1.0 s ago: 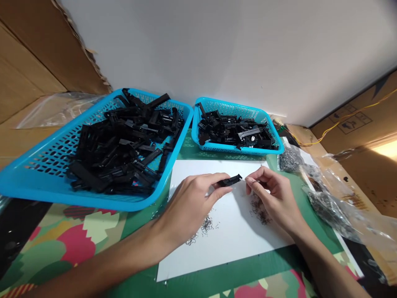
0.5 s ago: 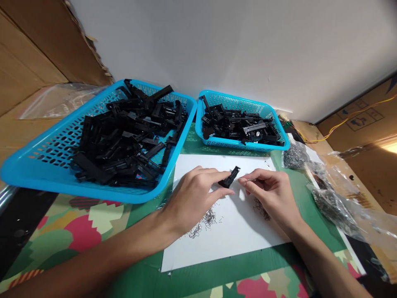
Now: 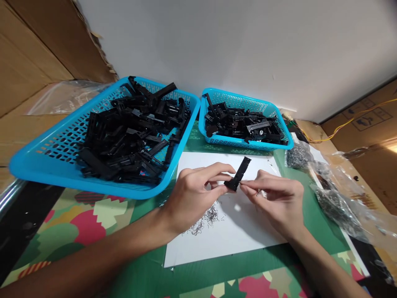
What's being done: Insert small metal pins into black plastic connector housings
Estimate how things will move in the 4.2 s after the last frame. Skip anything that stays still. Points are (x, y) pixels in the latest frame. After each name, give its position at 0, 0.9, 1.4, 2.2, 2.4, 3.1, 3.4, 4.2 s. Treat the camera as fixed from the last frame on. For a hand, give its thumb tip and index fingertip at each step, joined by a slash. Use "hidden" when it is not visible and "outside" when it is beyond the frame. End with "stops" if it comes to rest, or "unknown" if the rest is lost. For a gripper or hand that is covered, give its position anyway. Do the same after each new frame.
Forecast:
black plastic connector housing: (239, 175) (243, 181) (242, 180) (242, 177) (241, 176) (246, 184) (244, 185) (236, 179)
thin metal pick tool: hidden (258, 198) (258, 198) (258, 199) (260, 201) (246, 212) (249, 212) (250, 180)
left hand: (221, 184)/(236, 175) (224, 185)/(234, 188) (227, 188)/(236, 192) (225, 188)/(233, 188) (223, 186)/(233, 187) (226, 190)/(237, 197) (225, 191)/(234, 198) (232, 189)/(232, 184)
right hand: (243, 188)/(239, 186) (243, 198)/(241, 199) (241, 197)/(238, 196) (251, 193)/(244, 193) (248, 194)/(243, 194) (248, 199)/(243, 203) (248, 199)/(242, 203) (252, 182)/(242, 181)

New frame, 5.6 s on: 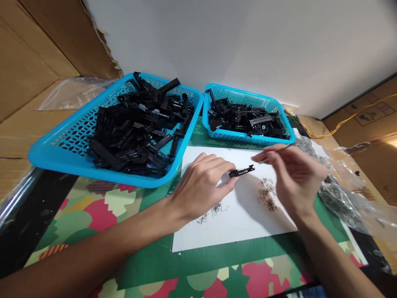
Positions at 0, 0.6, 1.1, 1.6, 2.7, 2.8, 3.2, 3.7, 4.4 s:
thin metal pick tool: (261, 161) (255, 199) (258, 163) (251, 164) (258, 159) (256, 157) (260, 156) (254, 155) (253, 155)
left hand: (235, 177)/(235, 175) (238, 174)/(242, 166) (234, 183)/(243, 176) (235, 186)/(241, 179) (237, 184)/(241, 177) (236, 183)/(240, 177) (238, 182)/(239, 180) (233, 178)/(232, 182) (232, 180)/(237, 179)
right hand: (268, 155)/(262, 158) (262, 197)/(257, 201) (248, 166)/(257, 177) (244, 166)/(253, 177) (255, 156)/(252, 158) (254, 153)/(253, 159) (249, 157)/(249, 163) (246, 155)/(242, 161) (247, 154)/(245, 162)

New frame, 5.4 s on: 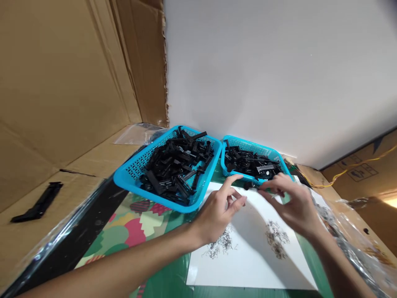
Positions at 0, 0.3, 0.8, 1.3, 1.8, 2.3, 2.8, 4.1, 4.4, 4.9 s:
black plastic connector housing: hidden hidden (200, 174) (238, 161) (253, 185) (148, 218) (98, 183) stops
black plastic connector housing: hidden hidden hidden hidden hidden hidden hidden hidden (237, 165) (240, 189)
thin metal pick tool: (264, 172) (263, 166) (194, 162) (245, 162) (287, 212) (166, 217) (166, 159) (185, 169) (248, 168) (258, 209)
left hand: (246, 196)/(246, 182) (240, 197)/(248, 201) (240, 214)/(246, 219) (236, 190)/(245, 188) (245, 194)/(243, 186) (245, 197)/(242, 192) (240, 211)/(237, 220) (238, 207)/(234, 217) (238, 197)/(236, 207) (244, 191)/(243, 198)
right hand: (261, 187)/(260, 190) (259, 162)/(256, 163) (204, 169)/(199, 168) (241, 161)/(240, 163) (269, 189)/(268, 195) (171, 202)/(165, 208) (164, 165)/(163, 165) (188, 175)/(189, 169) (245, 174)/(245, 176) (249, 202)/(246, 199)

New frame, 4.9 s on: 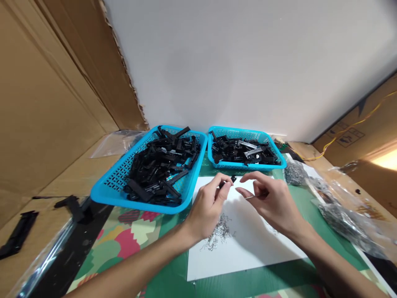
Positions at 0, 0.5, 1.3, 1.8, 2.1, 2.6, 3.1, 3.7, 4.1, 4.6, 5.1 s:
black plastic connector housing: (227, 182) (229, 177) (239, 184) (236, 175) (244, 184) (247, 188) (247, 193) (241, 197) (241, 200) (239, 201) (235, 182)
thin metal pick tool: (249, 198) (239, 221) (255, 204) (266, 204) (260, 221) (258, 225) (259, 211) (254, 192) (255, 183) (250, 186) (263, 194)
left hand: (231, 184)/(233, 190) (227, 182)/(230, 191) (241, 196)/(242, 203) (235, 188)/(241, 194) (240, 196)/(240, 181) (241, 200)/(241, 189) (239, 191)/(237, 201) (238, 202)/(240, 198) (238, 205)/(239, 204) (238, 206)/(239, 204) (236, 193)/(233, 189)
right hand: (239, 192)/(237, 189) (244, 222)/(231, 223) (245, 201)/(244, 203) (254, 192)/(251, 193) (253, 203)/(248, 206) (250, 203)/(244, 210) (250, 199)/(244, 201) (251, 193)/(242, 192) (246, 188)/(245, 190) (241, 193)/(242, 198) (276, 176)/(270, 179)

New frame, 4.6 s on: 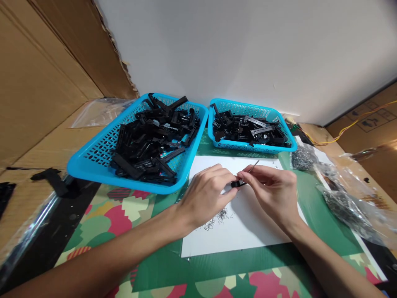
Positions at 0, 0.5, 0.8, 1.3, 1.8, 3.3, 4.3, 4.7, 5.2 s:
black plastic connector housing: (238, 183) (236, 163) (242, 164) (247, 168) (248, 169) (239, 162) (242, 162) (244, 163) (241, 161)
thin metal pick tool: (252, 168) (264, 177) (270, 181) (274, 175) (275, 176) hidden (260, 191) (261, 202) (263, 192)
left hand: (236, 188)/(237, 186) (236, 175)/(232, 171) (237, 180)/(239, 177) (239, 185)/(244, 185) (239, 186)/(246, 187) (240, 175)/(244, 179) (242, 176)/(248, 181) (245, 177)/(245, 189) (246, 178)/(241, 185)
right hand: (241, 175)/(241, 181) (284, 159)/(275, 161) (269, 179)/(267, 182) (268, 177)/(272, 185) (269, 175)/(270, 181) (243, 175)/(240, 177) (248, 180)/(241, 177) (248, 184)/(240, 186) (246, 184)/(243, 183)

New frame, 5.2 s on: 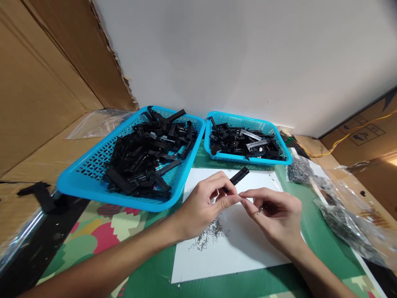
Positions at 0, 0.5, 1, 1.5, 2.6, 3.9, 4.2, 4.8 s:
black plastic connector housing: (238, 177) (237, 196) (237, 198) (237, 196) (236, 197) (259, 150) (267, 153) hidden
thin metal pick tool: (261, 210) (256, 189) (252, 192) (250, 193) (258, 179) (281, 162) (284, 148) (208, 225)
left hand: (242, 196)/(237, 202) (243, 206)/(243, 196) (246, 212)/(235, 213) (244, 206)/(238, 211) (238, 204)/(238, 213) (233, 194)/(238, 173) (226, 183)/(234, 178) (184, 157)/(180, 166)
right hand: (243, 200)/(240, 199) (250, 193)/(254, 197) (244, 192)/(249, 200) (244, 193)/(248, 201) (248, 180)/(247, 185) (267, 166)/(261, 163) (278, 145)/(276, 146) (189, 234)/(198, 250)

